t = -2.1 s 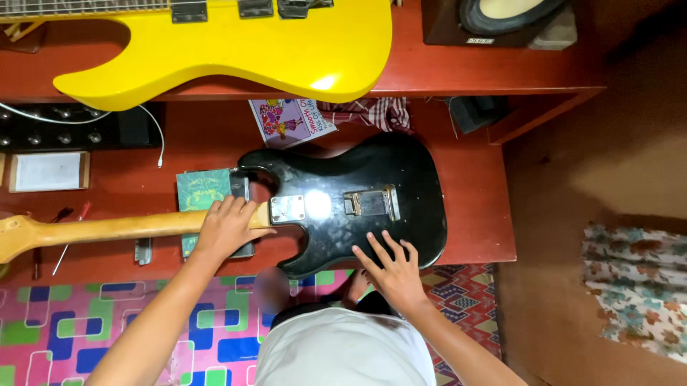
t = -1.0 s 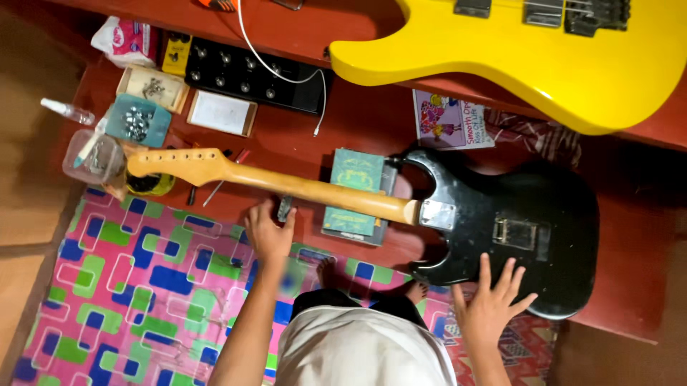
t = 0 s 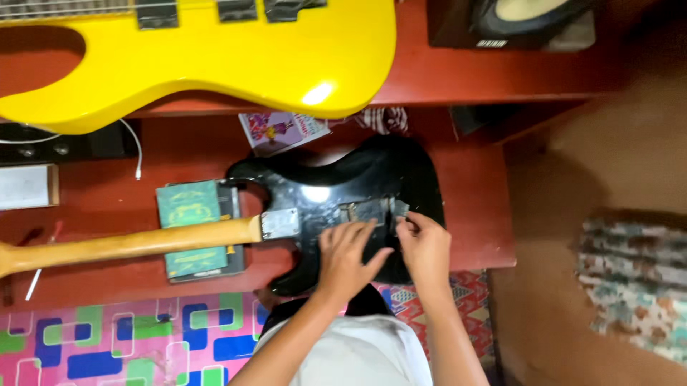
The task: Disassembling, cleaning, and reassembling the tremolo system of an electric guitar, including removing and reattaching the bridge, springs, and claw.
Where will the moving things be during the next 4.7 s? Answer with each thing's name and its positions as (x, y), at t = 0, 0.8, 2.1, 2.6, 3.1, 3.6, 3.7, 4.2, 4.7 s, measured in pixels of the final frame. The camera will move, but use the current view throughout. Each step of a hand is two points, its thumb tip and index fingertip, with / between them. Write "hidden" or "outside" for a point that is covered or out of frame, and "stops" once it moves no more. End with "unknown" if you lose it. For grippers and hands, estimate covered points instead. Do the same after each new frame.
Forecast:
metal tremolo block: (399, 210) (388, 206) (388, 203) (386, 201) (389, 203) (387, 214) stops
red-handled screwdriver: (41, 268) (41, 268) (41, 268) (41, 268) (41, 268) (41, 268) (41, 268) (41, 268) (186, 330)
left hand: (387, 250)/(376, 222) (364, 232)/(357, 227) (365, 222)/(364, 214) (359, 226)/(362, 223) (354, 239)/(359, 233) (219, 296)/(216, 298) (148, 295)/(153, 285) (27, 292)/(33, 287) (176, 334)/(179, 328)
right hand: (399, 221)/(402, 214) (388, 214)/(392, 201) (387, 217)/(393, 215) (388, 213)/(393, 217) (384, 217)/(397, 218) (194, 284)/(209, 289) (136, 298)/(153, 295) (84, 351)/(92, 343) (190, 349)/(192, 335)

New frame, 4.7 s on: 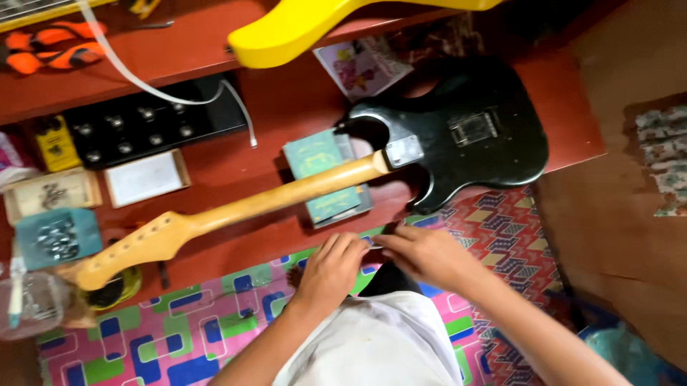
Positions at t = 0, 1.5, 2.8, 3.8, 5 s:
red-handled screwdriver: (372, 246) (490, 119) stops
left hand: (367, 249)/(366, 245) (456, 142)/(459, 132) (461, 141)/(460, 132) (459, 142)/(453, 133) (458, 142)/(452, 132)
right hand: (388, 256)/(382, 246) (515, 112)/(501, 114) (511, 112)/(498, 113) (509, 116)/(505, 114) (514, 114)/(505, 111)

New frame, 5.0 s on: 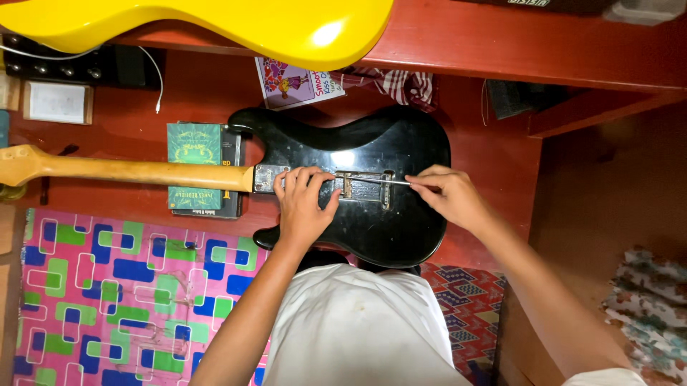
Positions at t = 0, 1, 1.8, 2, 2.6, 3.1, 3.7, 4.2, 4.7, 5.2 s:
red-handled screwdriver: (393, 181) (397, 178) (395, 189) (326, 203) (185, 210) (121, 254) hidden hidden hidden (38, 255)
clear plastic parts container: hidden hidden hidden hidden outside outside outside outside outside (57, 250)
left hand: (337, 192)/(330, 180) (337, 192)/(339, 181) (331, 195)/(340, 181) (325, 211)/(339, 185) (182, 212)/(198, 201) (108, 271)/(125, 250) outside outside outside (34, 262)/(38, 218)
right hand: (414, 189)/(407, 180) (423, 185)/(410, 178) (395, 209)/(405, 196) (325, 226)/(339, 213) (178, 240)/(175, 222) (111, 273)/(105, 266) outside outside outside (75, 274)/(98, 251)

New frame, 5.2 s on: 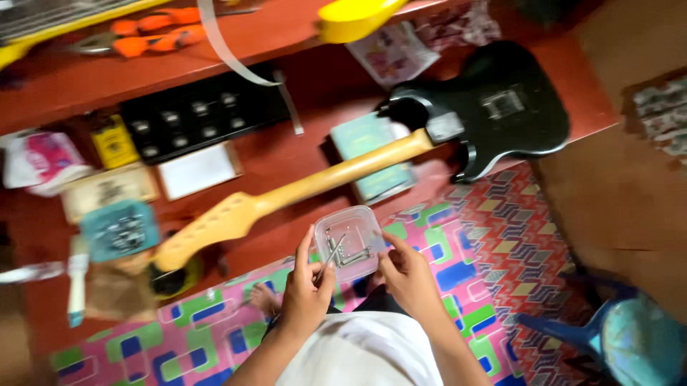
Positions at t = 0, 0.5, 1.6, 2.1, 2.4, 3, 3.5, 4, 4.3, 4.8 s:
red-handled screwdriver: (331, 259) (482, 204) (577, 137) (589, 133) (582, 134) (508, 149) (507, 108) (489, 111) (488, 106) (483, 106)
clear plastic parts container: (350, 242) (500, 181) (582, 106) stops
metal tremolo spring: hidden hidden hidden hidden hidden (547, 133) (540, 107) (523, 103) (520, 104) (515, 107)
left hand: (330, 268)/(312, 227) (485, 203)/(465, 167) (580, 141)/(578, 137) (592, 138)/(589, 134) (584, 138)/(585, 134) (530, 141)/(523, 138) (531, 105)/(523, 103) (514, 103)/(504, 105) (515, 102)/(507, 106) (505, 104)/(496, 101)
right hand: (380, 253)/(375, 233) (527, 195)/(513, 178) (608, 114)/(594, 106) (572, 129)/(571, 124) (581, 119)/(576, 116) (560, 137)/(556, 124) (551, 110)/(540, 106) (543, 102)/(533, 96) (531, 105)/(523, 103) (534, 105)/(529, 108)

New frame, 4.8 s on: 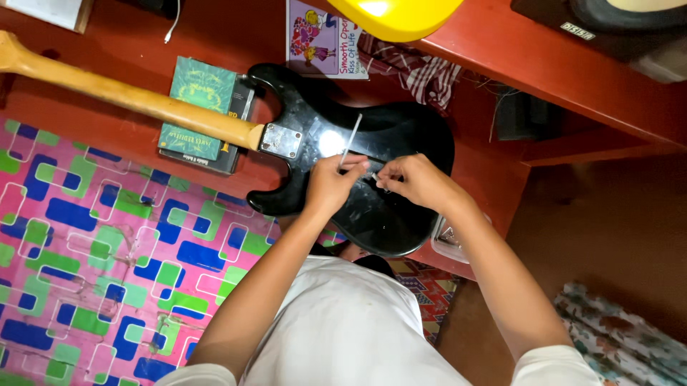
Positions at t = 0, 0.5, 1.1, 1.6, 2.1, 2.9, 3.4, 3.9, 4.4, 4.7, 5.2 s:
red-handled screwdriver: (346, 150) (314, 157) (316, 155) (328, 159) (334, 163) (338, 170) (346, 171) (344, 157) (368, 176) (369, 166) (367, 167)
left hand: (367, 164)/(366, 156) (334, 170)/(335, 167) (334, 170)/(336, 168) (338, 174)/(339, 171) (342, 175)/(343, 173) (345, 178)/(346, 174) (349, 177)/(352, 174) (347, 173)/(349, 168) (355, 181)/(357, 184) (360, 177)/(358, 175) (358, 179)/(358, 174)
right hand: (383, 186)/(379, 185) (380, 184)/(377, 182) (376, 185)/(373, 184) (374, 185)/(372, 180) (376, 186)/(372, 182) (376, 185)/(373, 181) (374, 186)/(371, 182) (372, 186)/(369, 181) (379, 182)/(375, 176) (407, 179)/(400, 173) (385, 181)/(387, 179)

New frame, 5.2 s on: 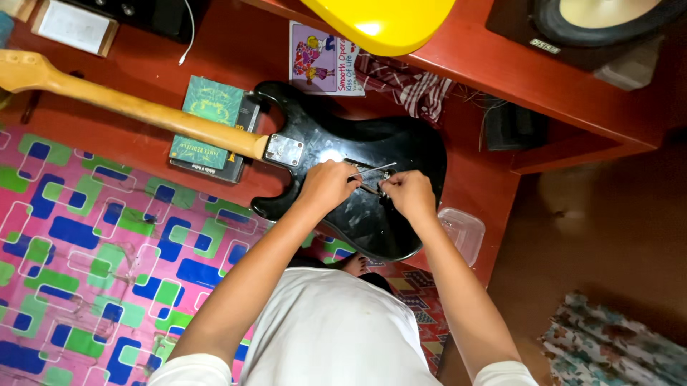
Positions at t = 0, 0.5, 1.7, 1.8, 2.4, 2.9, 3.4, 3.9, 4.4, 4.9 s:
red-handled screwdriver: (365, 172) (367, 170) (363, 175) (363, 177) (367, 175) (337, 150) (351, 166) (346, 164) (364, 188) (397, 178)
left hand: (357, 183)/(356, 179) (358, 183)/(358, 180) (355, 186)/(355, 184) (356, 188)/(354, 186) (354, 184)/(356, 184) (336, 166)/(340, 162) (340, 179)/(343, 177) (341, 173)/(345, 171) (359, 182)/(366, 178) (339, 169)/(342, 164)
right hand: (383, 186)/(384, 185) (385, 185)/(388, 180) (384, 184)/(388, 184) (383, 185)/(387, 185) (383, 181)/(386, 182) (382, 181)/(386, 182) (389, 186)/(390, 186) (393, 187)/(394, 183) (378, 205)/(375, 199) (409, 186)/(402, 180)

